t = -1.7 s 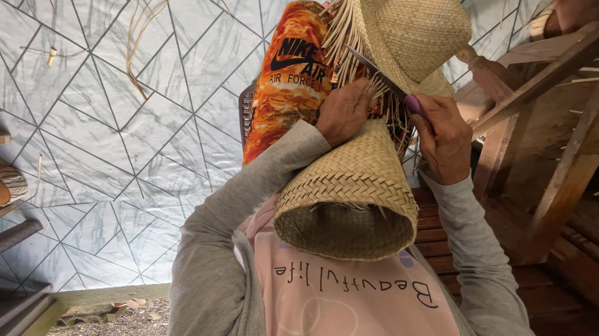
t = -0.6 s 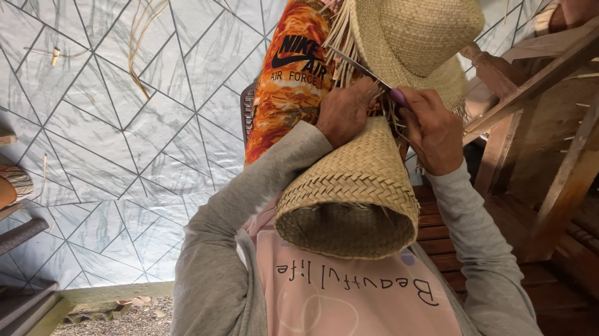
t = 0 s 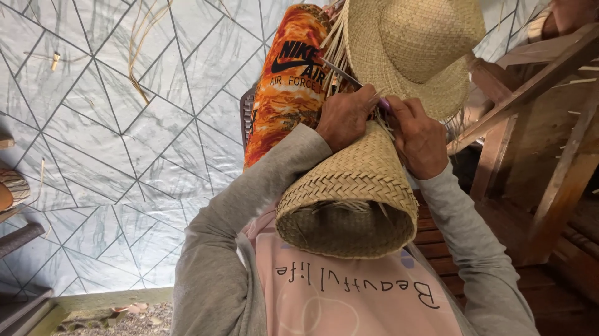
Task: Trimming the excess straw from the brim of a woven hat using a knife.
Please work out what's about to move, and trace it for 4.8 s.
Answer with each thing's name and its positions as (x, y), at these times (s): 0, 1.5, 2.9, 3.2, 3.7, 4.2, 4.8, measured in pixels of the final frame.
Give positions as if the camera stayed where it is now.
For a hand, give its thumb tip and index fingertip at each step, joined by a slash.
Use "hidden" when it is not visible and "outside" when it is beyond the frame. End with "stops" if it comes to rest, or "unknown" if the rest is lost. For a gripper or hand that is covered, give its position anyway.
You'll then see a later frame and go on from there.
woven straw hat: (412, 49) (424, 52) (411, 54) (408, 52) (418, 72) (427, 81) (431, 79)
purple-handled knife: (356, 83) (423, 64) (352, 76) (351, 75) (375, 98) (381, 117) (380, 119)
cone-shaped woven basket: (348, 198) (369, 190) (328, 273) stops
left hand: (373, 96)/(371, 107) (378, 189)/(406, 153) (231, 66)/(226, 56) (217, 70)/(214, 68) (275, 19)/(280, 6) (370, 102)/(339, 99) (352, 127)/(334, 134)
right hand: (389, 117)/(385, 98) (432, 90)/(436, 87) (385, 101)/(386, 95) (382, 100)/(382, 96) (400, 125)/(400, 120) (406, 144)/(407, 141) (405, 143)/(403, 140)

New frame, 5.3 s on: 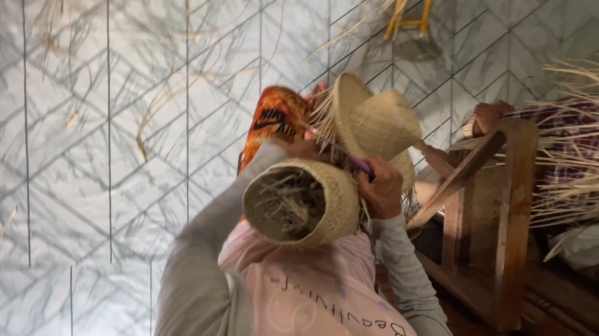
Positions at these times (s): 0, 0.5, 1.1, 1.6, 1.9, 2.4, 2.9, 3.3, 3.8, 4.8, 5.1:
woven straw hat: (374, 126) (380, 121) (388, 117) (400, 121) (383, 116) (407, 134) (399, 132) (394, 131) (399, 130) (366, 118) (367, 112)
purple-handled knife: (344, 152) (346, 137) (402, 129) (415, 117) (401, 122) (418, 130) (405, 135) (401, 129) (399, 125) (350, 132) (360, 119)
cone-shaped woven basket: (301, 202) (307, 226) (299, 223) (299, 216) (302, 216) (303, 219) (305, 219) (310, 218) (309, 225) (324, 209) (324, 205)
left hand: (310, 171)/(318, 174) (330, 180)/(336, 184) (321, 169)/(317, 182) (321, 169)/(323, 184) (325, 170)/(324, 186) (325, 172)/(324, 189) (326, 173)/(322, 188) (330, 171)/(326, 188) (327, 173)/(326, 186) (321, 152)/(322, 169) (308, 142)/(346, 161)
right hand: (360, 168)/(359, 166) (371, 153)/(369, 153) (411, 152)/(413, 147) (421, 142)/(427, 139) (408, 145)/(411, 137) (421, 154)/(428, 154) (407, 155)/(414, 154) (404, 150)/(413, 145) (408, 149)/(411, 142) (366, 148)/(369, 146) (376, 141)/(378, 139)

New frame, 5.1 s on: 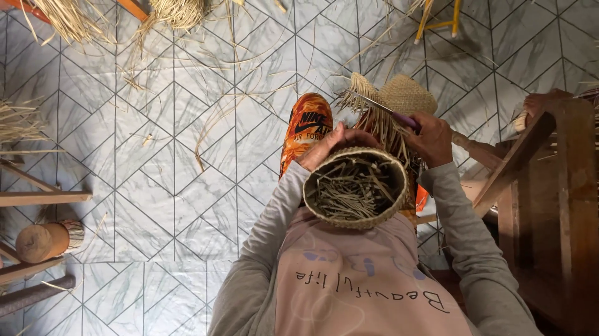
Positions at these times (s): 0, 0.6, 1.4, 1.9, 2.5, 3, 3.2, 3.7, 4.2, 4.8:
woven straw hat: (393, 103) (397, 90) (400, 94) (407, 98) (419, 100) (418, 105) (417, 103) (414, 101) (412, 104) (408, 103)
purple-handled knife: (387, 110) (392, 91) (381, 111) (374, 112) (383, 106) (391, 117) (391, 117) (395, 115) (393, 117) (402, 114)
cone-shaped woven basket: (356, 187) (360, 208) (358, 188) stops
left hand: (335, 128)/(375, 145) (373, 171)/(395, 163) (365, 117)/(369, 119) (396, 129)/(382, 142) (387, 130)/(379, 134) (387, 127)/(386, 133) (394, 129)/(389, 133) (400, 143)/(394, 132) (391, 130)/(395, 128) (394, 127)/(393, 135)
right hand: (405, 130)/(407, 127) (404, 108)/(410, 108) (396, 129)/(397, 127) (391, 130)/(395, 126) (394, 122)/(398, 121) (400, 129)/(401, 127) (402, 131)/(401, 129) (402, 132)/(404, 130) (402, 136)/(403, 132) (408, 134)/(409, 130)

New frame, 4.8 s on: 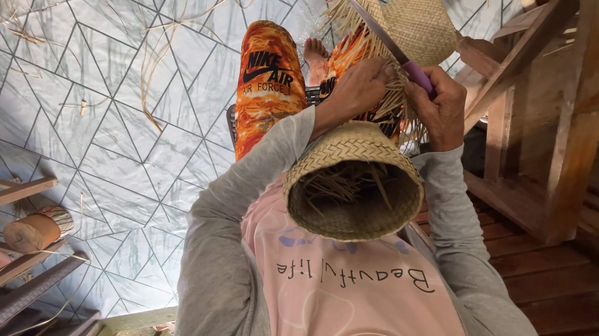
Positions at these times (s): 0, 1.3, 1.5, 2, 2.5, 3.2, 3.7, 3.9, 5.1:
woven straw hat: (407, 33) (399, 41) (396, 38) (403, 41) (402, 45) (400, 39) (378, 32) (374, 27) outside
purple-handled knife: (398, 54) (373, 61) (374, 61) (368, 63) (365, 67) (419, 65) (430, 138) (422, 124) outside
left hand: (387, 72)/(386, 81) (379, 83)/(366, 81) (377, 76)/(360, 83) (365, 84)/(357, 93) (372, 72)/(364, 95) (374, 90)/(364, 101) (354, 68)/(347, 90) (348, 60)/(335, 59) (333, 44)/(335, 64)
right hand: (407, 86)/(408, 79) (385, 93)/(389, 90) (385, 95)/(389, 87) (382, 95)/(385, 90) (379, 97)/(384, 94) (411, 93)/(418, 86) (416, 127)/(419, 128) (403, 126)/(404, 124) outside

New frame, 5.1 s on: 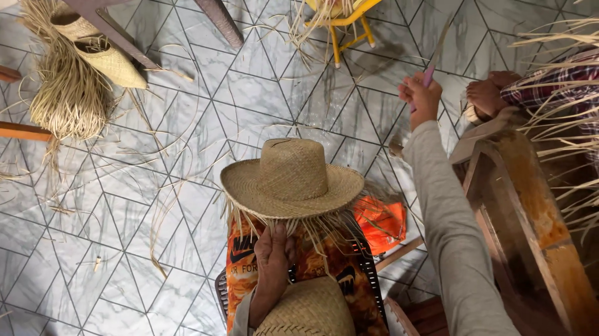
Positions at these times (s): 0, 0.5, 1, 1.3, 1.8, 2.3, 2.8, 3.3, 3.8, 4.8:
woven straw hat: (292, 181) (314, 216) (290, 217) (290, 213) (283, 216) (286, 215) (280, 219) (285, 213) (287, 213) (294, 230)
purple-handled knife: (431, 65) (311, 102) (260, 213) (305, 245) (290, 252) (288, 253) (285, 251) (288, 249) stops
left hand: (282, 228)/(286, 243) (317, 251)/(321, 264) (305, 258)/(312, 267) (301, 256)/(310, 264) (299, 249)/(312, 257) (299, 247)/(302, 262) (286, 247)/(298, 253) (289, 245)/(303, 251) (296, 249)/(303, 247) (290, 265)/(296, 274)
right hand: (411, 80)/(414, 75) (330, 116)/(323, 109) (281, 239)/(279, 221) (325, 272)/(316, 252) (309, 277)/(301, 257) (308, 274)/(298, 255) (305, 275)/(296, 254) (308, 274)/(301, 254) (307, 274)/(297, 255) (315, 273)/(303, 253)

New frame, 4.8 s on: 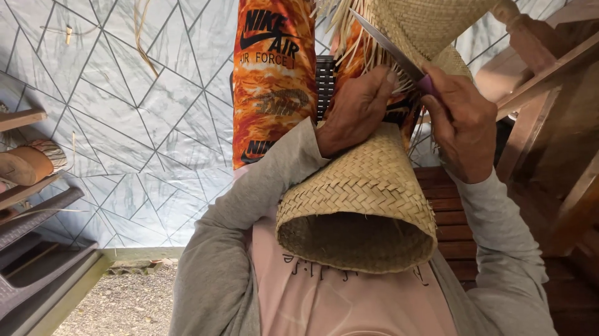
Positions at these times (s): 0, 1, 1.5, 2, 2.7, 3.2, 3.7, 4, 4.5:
woven straw hat: (421, 26) (433, 24) (432, 26) (425, 35) (442, 23) (432, 29) (433, 36) (434, 34) (432, 28)
purple-handled knife: (401, 58) (391, 60) (405, 76) (391, 73) (416, 78) (402, 81) (358, 80) (399, 91) (383, 66)
bunch of straw trimmings: (398, 82) (400, 84) (402, 85) (403, 89) (399, 79) (403, 89) (423, 103) (372, 61) (343, 189)
left hand: (391, 80)/(387, 96) (393, 88)/(393, 89) (399, 99)/(387, 100) (389, 99)/(401, 91) (387, 89)/(392, 88) (394, 102)/(392, 101) (410, 113)/(412, 110) (362, 72)/(365, 84) (318, 193)/(335, 196)
right hand: (424, 97)/(425, 63) (423, 96)/(419, 63) (437, 107)/(436, 82) (430, 105)/(424, 79) (443, 113)/(447, 84) (433, 113)/(432, 87) (403, 109)/(400, 96) (410, 105)/(408, 98) (399, 102)/(405, 90)

